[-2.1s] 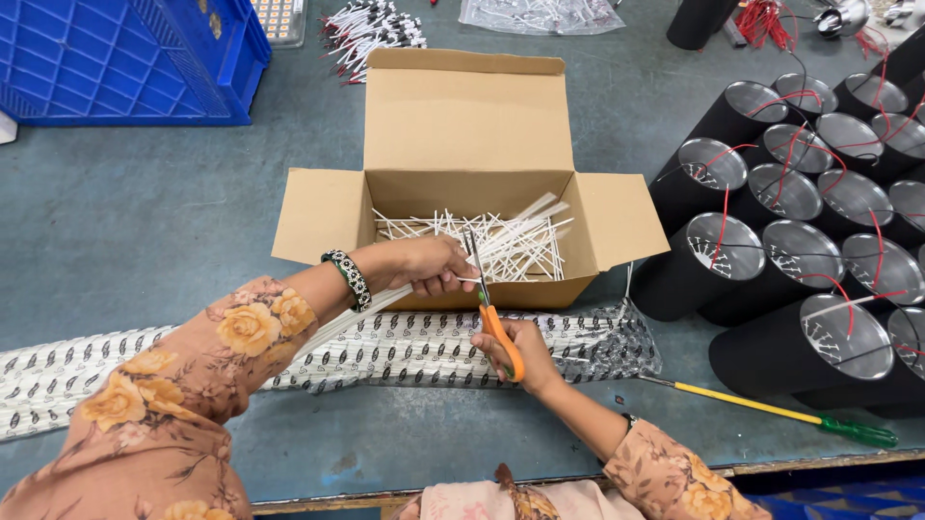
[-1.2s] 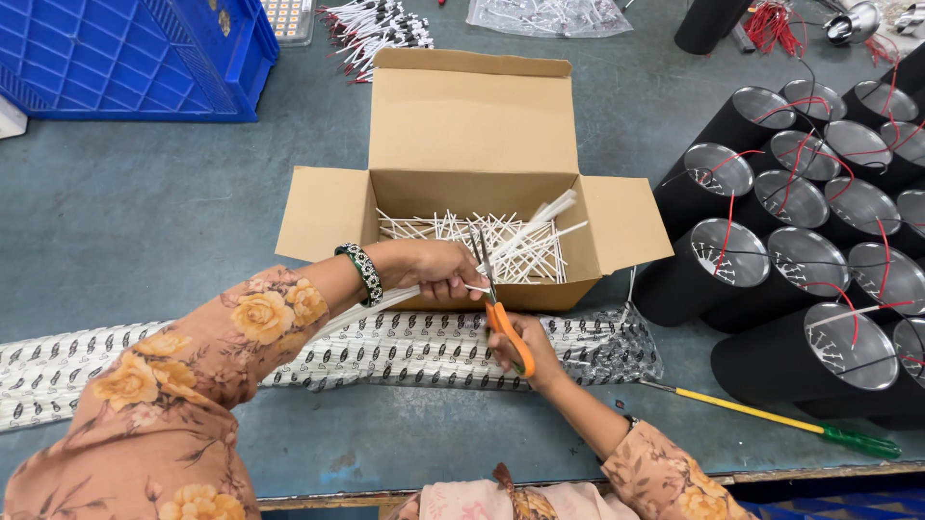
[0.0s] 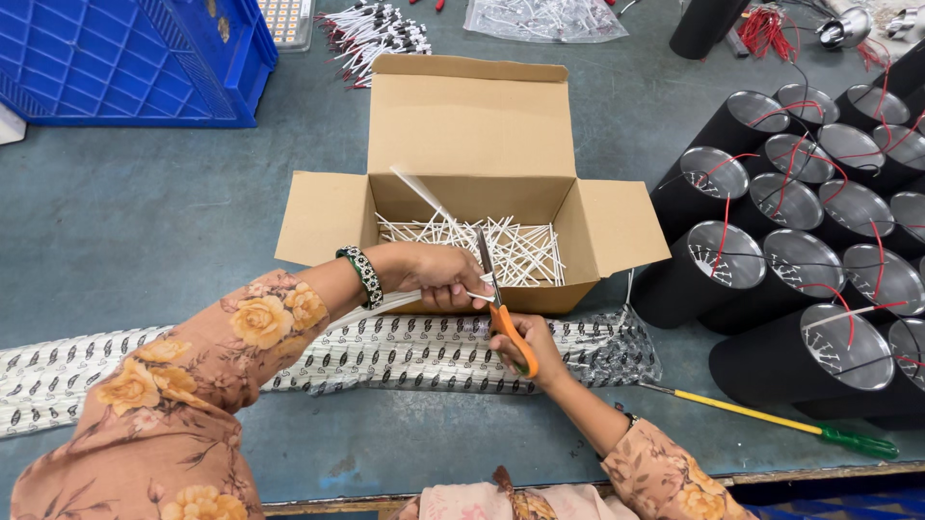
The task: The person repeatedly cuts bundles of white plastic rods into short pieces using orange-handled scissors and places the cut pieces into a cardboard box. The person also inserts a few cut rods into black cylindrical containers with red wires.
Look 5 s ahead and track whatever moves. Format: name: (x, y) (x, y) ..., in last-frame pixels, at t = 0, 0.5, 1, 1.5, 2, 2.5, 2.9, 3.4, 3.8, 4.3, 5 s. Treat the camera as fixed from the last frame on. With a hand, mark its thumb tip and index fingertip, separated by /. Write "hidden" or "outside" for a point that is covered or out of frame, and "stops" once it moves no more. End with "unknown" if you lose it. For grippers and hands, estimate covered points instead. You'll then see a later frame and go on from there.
orange-handled scissors: (499, 306) (531, 400) (526, 403) (526, 403) (526, 403) (526, 403) (523, 402) (558, 411) (546, 353) (520, 327) (503, 308)
bundle of white plastic rods: (397, 300) (393, 286) (447, 362) (445, 355) (441, 335) (449, 317) (424, 287) (427, 287) (448, 287) (463, 303) (442, 285)
left hand: (488, 291)/(469, 308) (473, 226)/(478, 246) (534, 347)/(552, 313) (532, 324)/(551, 314) (476, 322)/(482, 347) (473, 309)/(464, 331) (452, 267)/(449, 286) (457, 268)/(453, 289) (472, 280)/(471, 301) (488, 298)/(489, 314) (474, 272)/(472, 288)
right hand: (486, 340)/(494, 340) (553, 423)/(554, 395) (527, 369)/(523, 323) (552, 318)/(542, 311) (575, 266)/(570, 257) (583, 261)/(581, 242) (557, 434)/(560, 411) (586, 442)/(584, 433) (550, 391)/(551, 377) (516, 380)/(539, 346) (497, 346)/(516, 344)

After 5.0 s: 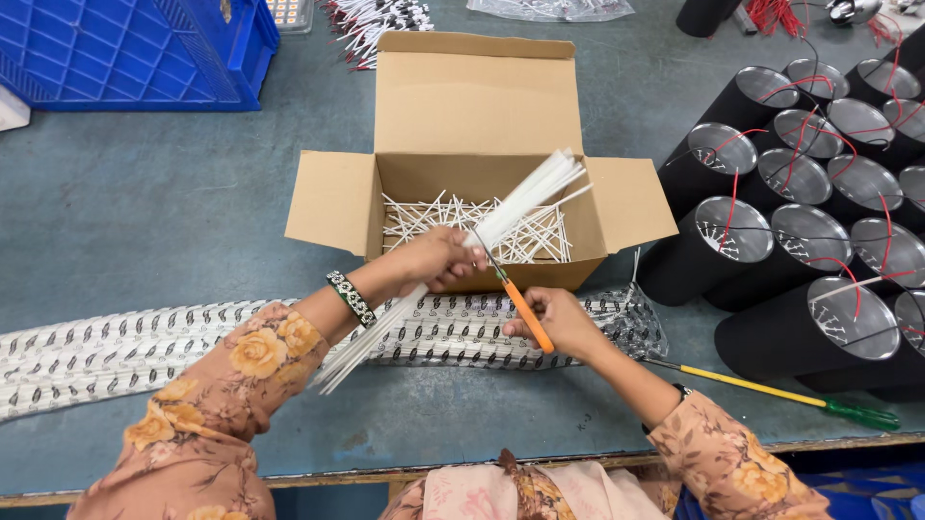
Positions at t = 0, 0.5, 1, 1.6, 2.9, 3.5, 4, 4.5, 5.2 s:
orange-handled scissors: (510, 287) (509, 287) (507, 287) (504, 288) (492, 285) (490, 283) (498, 276) (490, 282) (491, 281)
bundle of white plastic rods: (448, 266) (449, 271) (449, 267) (443, 267) (430, 263) (425, 263) (426, 265) (407, 282) (403, 280)
left hand: (481, 253)/(479, 269) (487, 258)/(480, 273) (487, 259)/(479, 275) (489, 263)/(479, 278) (481, 262)/(470, 278) (481, 263)/(468, 281) (481, 238)/(475, 276) (474, 247)/(464, 278) (470, 245)/(457, 271)
right hand: (503, 326)/(523, 324) (500, 324)/(519, 319) (496, 322)/(514, 317) (491, 325)/(509, 320) (479, 320)/(489, 311) (479, 314)/(487, 309) (494, 307)/(491, 302) (477, 315)/(487, 312) (479, 316)/(493, 315)

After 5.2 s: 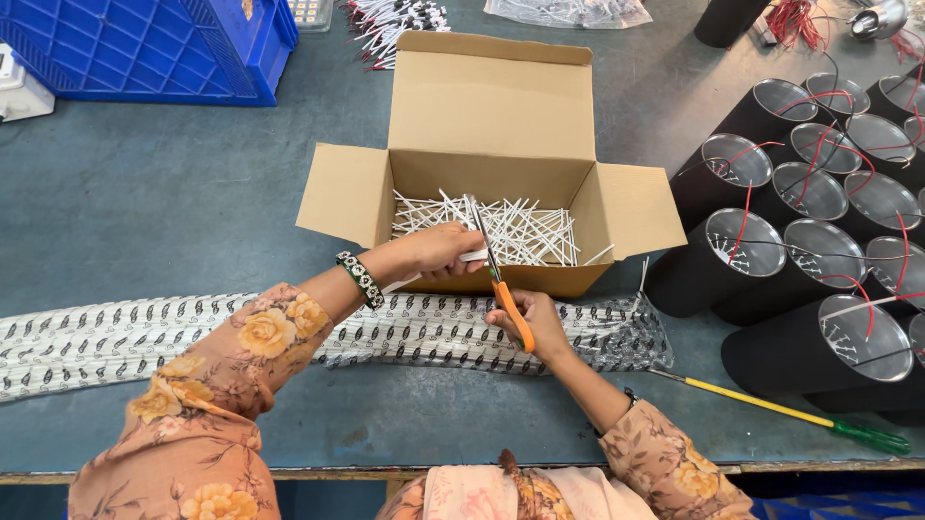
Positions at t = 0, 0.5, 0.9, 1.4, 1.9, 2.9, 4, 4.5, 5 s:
orange-handled scissors: (499, 283) (496, 281) (505, 281) (541, 360) (529, 352) stops
bundle of white plastic rods: (412, 277) (411, 277) (413, 277) (449, 306) (497, 331) (495, 301) (527, 277) stops
left hand: (480, 246)/(466, 272) (481, 247)/(464, 273) (482, 238)/(474, 266) (514, 286)/(529, 260) (559, 328)/(570, 281) (575, 286)/(580, 268) (537, 274)/(529, 298) (536, 276)/(533, 303) (528, 275)/(521, 297)
right hand: (485, 317)/(499, 317) (488, 312)/(495, 318) (496, 319)/(501, 313) (569, 383)/(572, 358) (589, 305)/(570, 182) (571, 256)/(568, 253) (615, 224)/(612, 220) (617, 222)/(614, 216) (620, 218)/(617, 201)

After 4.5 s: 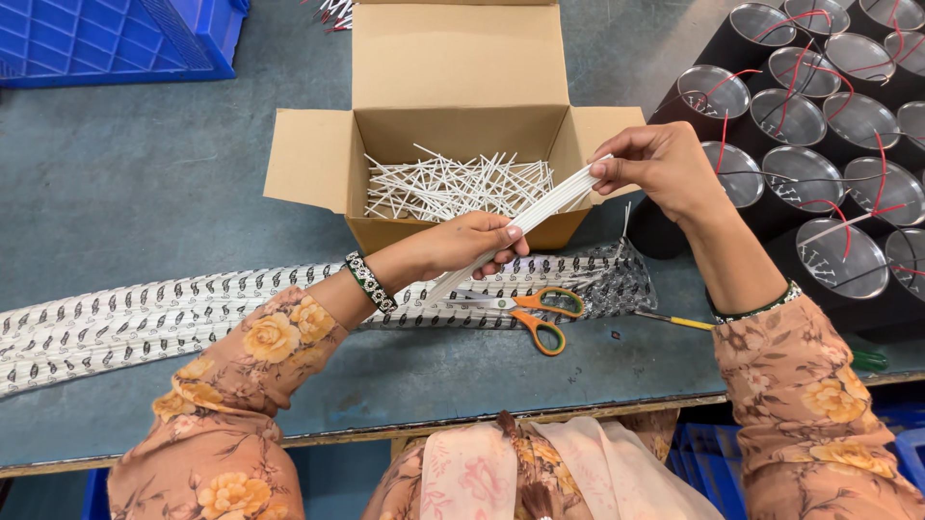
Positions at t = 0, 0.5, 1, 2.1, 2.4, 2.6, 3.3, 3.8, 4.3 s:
orange-handled scissors: (516, 305) (516, 305) (514, 306) (521, 239) (520, 235) (518, 239) (518, 248) (510, 237) (503, 242)
bundle of white plastic rods: (516, 228) (511, 227) (467, 145) (491, 194) (482, 191) (479, 191) (483, 204) (477, 192) (474, 199)
left hand: (518, 229)/(517, 257) (510, 228)/(504, 251) (463, 164)/(470, 186) (485, 206)/(489, 225) (483, 199)/(485, 221) (483, 198)/(484, 219) (494, 216)/(488, 233) (493, 207)/(482, 225) (489, 210)/(476, 231)
right hand: (597, 165)/(595, 159) (601, 159)/(597, 142) (551, 331)/(555, 312) (522, 289)/(543, 262) (516, 279)/(548, 270) (512, 278)/(544, 276) (508, 285)/(530, 278) (501, 273)/(514, 272) (493, 276)/(503, 275)

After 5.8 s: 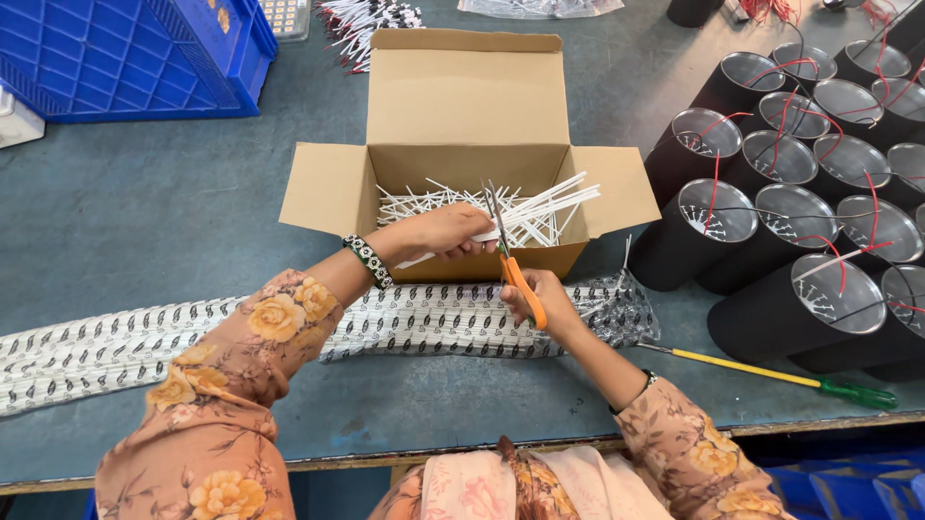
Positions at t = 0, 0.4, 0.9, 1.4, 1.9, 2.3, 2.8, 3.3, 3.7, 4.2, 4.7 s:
orange-handled scissors: (507, 260) (499, 259) (498, 259) (499, 254) (497, 250) (522, 255) (567, 373) (560, 371) (556, 381) (566, 390) (587, 394)
bundle of white plastic rods: (474, 238) (441, 249) (435, 246) (436, 244) (433, 243) (439, 203) (441, 149) (481, 190) stops
left hand: (491, 225)/(484, 251) (481, 224)/(474, 249) (477, 221)/(471, 240) (477, 220)/(469, 239) (473, 217)/(464, 238) (458, 159)/(468, 181) (447, 114)/(454, 117) (517, 163)/(518, 131) (685, 314)/(738, 317) (706, 499)/(738, 485) (550, 404)/(551, 378)
right hand: (498, 289)/(508, 298) (486, 290)/(496, 296) (486, 291)/(495, 298) (492, 284)/(499, 295) (492, 282)/(499, 290) (508, 292)/(515, 296) (558, 408)/(578, 390) (579, 403)/(587, 386) (581, 406)/(581, 379) (587, 416)/(593, 395) (611, 420)/(617, 396)

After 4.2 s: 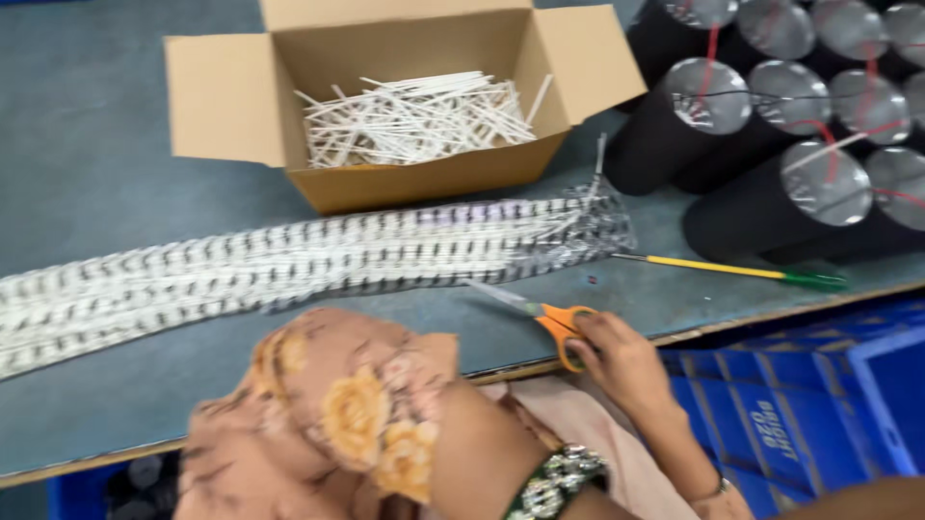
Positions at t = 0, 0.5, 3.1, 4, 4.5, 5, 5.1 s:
orange-handled scissors: (546, 315) (567, 317) (571, 281) stops
left hand: (722, 436)/(757, 420) (541, 342)/(540, 314) (310, 383)/(282, 362) (328, 353)/(321, 349) (333, 351)/(325, 351) (333, 341)/(324, 344) (335, 342)/(326, 344)
right hand: (573, 343)/(579, 321) (597, 344)/(602, 319) unknown

